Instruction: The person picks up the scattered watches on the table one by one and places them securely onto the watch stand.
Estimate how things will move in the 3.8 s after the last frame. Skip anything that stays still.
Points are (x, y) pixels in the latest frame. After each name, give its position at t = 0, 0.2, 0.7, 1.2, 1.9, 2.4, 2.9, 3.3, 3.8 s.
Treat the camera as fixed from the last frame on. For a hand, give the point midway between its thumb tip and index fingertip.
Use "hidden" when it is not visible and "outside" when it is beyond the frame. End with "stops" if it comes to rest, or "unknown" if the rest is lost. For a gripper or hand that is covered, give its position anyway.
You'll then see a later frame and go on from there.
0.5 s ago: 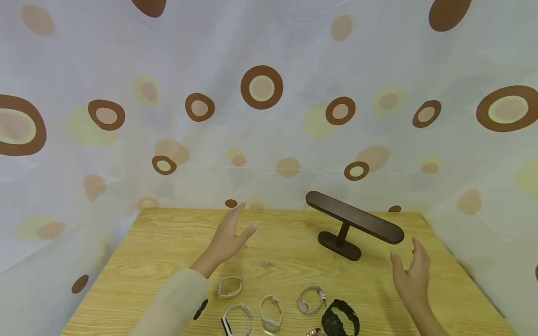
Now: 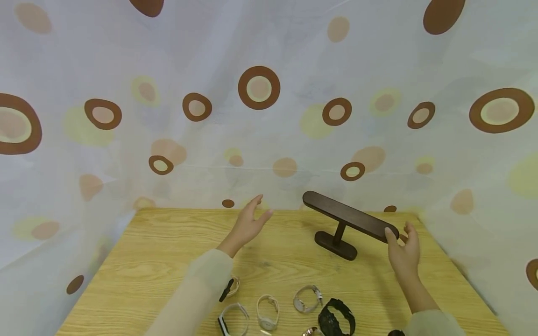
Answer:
dark wooden T-shaped watch stand: (345, 219) (344, 220) (345, 219) (344, 220) (341, 221) (327, 222) (320, 224) (314, 224) (308, 224)
left hand: (274, 201) (280, 202) (291, 204) (290, 207) (292, 208) (288, 207) (282, 207) (277, 208) (271, 210)
right hand: (400, 222) (396, 222) (392, 227) (388, 225) (387, 226) (373, 224) (367, 222) (360, 220) (353, 218)

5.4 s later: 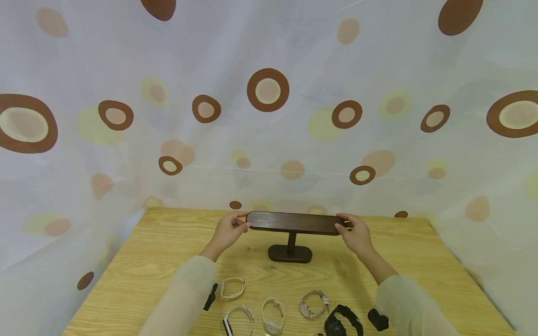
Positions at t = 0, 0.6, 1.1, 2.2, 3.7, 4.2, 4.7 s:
white watch with cream strap: (233, 288) (233, 288) (233, 288) (233, 288) (230, 283) (239, 277) (245, 275)
left hand: (256, 217) (255, 217) (253, 219) (231, 266) (235, 266) (243, 261) (248, 259)
right hand: (340, 217) (340, 217) (338, 217) (246, 268) (239, 272) (251, 269) (257, 267)

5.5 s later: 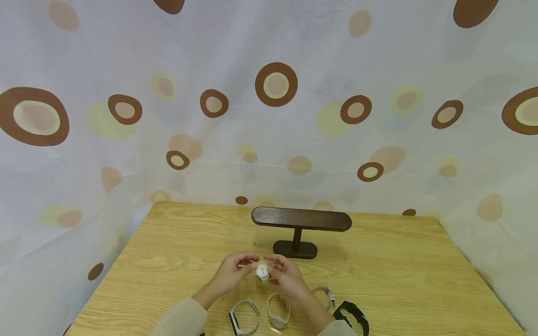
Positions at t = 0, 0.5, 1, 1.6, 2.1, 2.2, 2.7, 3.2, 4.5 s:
white watch with cream strap: (262, 272) (264, 280) (265, 282) (263, 259) (273, 261) (274, 262) (272, 267) (273, 271) (247, 236)
left hand: (266, 257) (267, 267) (266, 275) (265, 261) (276, 262) (276, 263) (276, 260) (275, 262) (250, 229)
right hand: (272, 259) (272, 262) (272, 261) (280, 251) (275, 257) (276, 258) (274, 266) (275, 266) (329, 234)

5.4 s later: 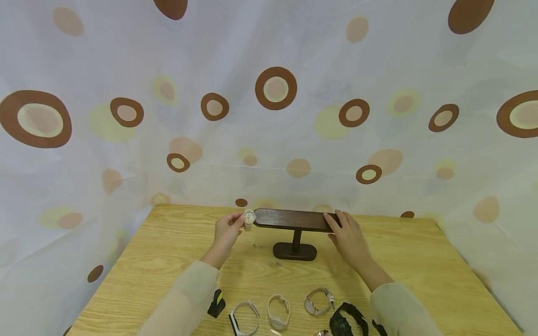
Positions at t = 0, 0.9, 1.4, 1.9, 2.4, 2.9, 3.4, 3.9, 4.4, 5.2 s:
white watch with cream strap: (250, 218) (256, 215) (256, 216) (256, 216) (256, 217) (256, 217) (256, 216) (257, 216) (259, 217) (262, 216)
left hand: (252, 213) (258, 209) (259, 210) (262, 212) (263, 217) (263, 216) (264, 215) (266, 216) (269, 216) (271, 215)

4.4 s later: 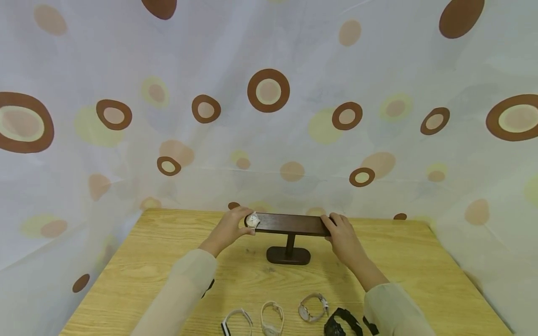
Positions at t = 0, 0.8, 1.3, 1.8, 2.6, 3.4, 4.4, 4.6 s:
white watch with cream strap: (252, 221) (255, 221) (257, 221) (260, 222) (264, 222) (271, 222) (279, 223) (282, 223)
left hand: (262, 220) (264, 219) (267, 220) (269, 220) (273, 221) (279, 223) (288, 222) (290, 223)

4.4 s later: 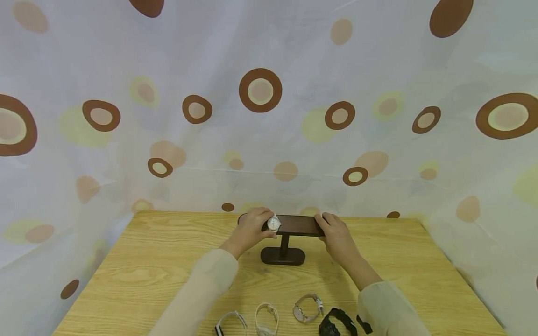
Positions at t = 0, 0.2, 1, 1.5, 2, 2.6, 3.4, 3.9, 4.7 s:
round watch with gray strap: (308, 308) (308, 308) (308, 308) (308, 308) (308, 308) (308, 308) (308, 308) (308, 308) (295, 308)
left hand: (282, 223) (284, 223) (288, 224) (286, 223) (278, 223) (269, 229) (264, 244) (277, 268) (298, 302)
right hand: (321, 225) (321, 225) (321, 225) (321, 224) (320, 224) (316, 230) (300, 261) (298, 289) (294, 301)

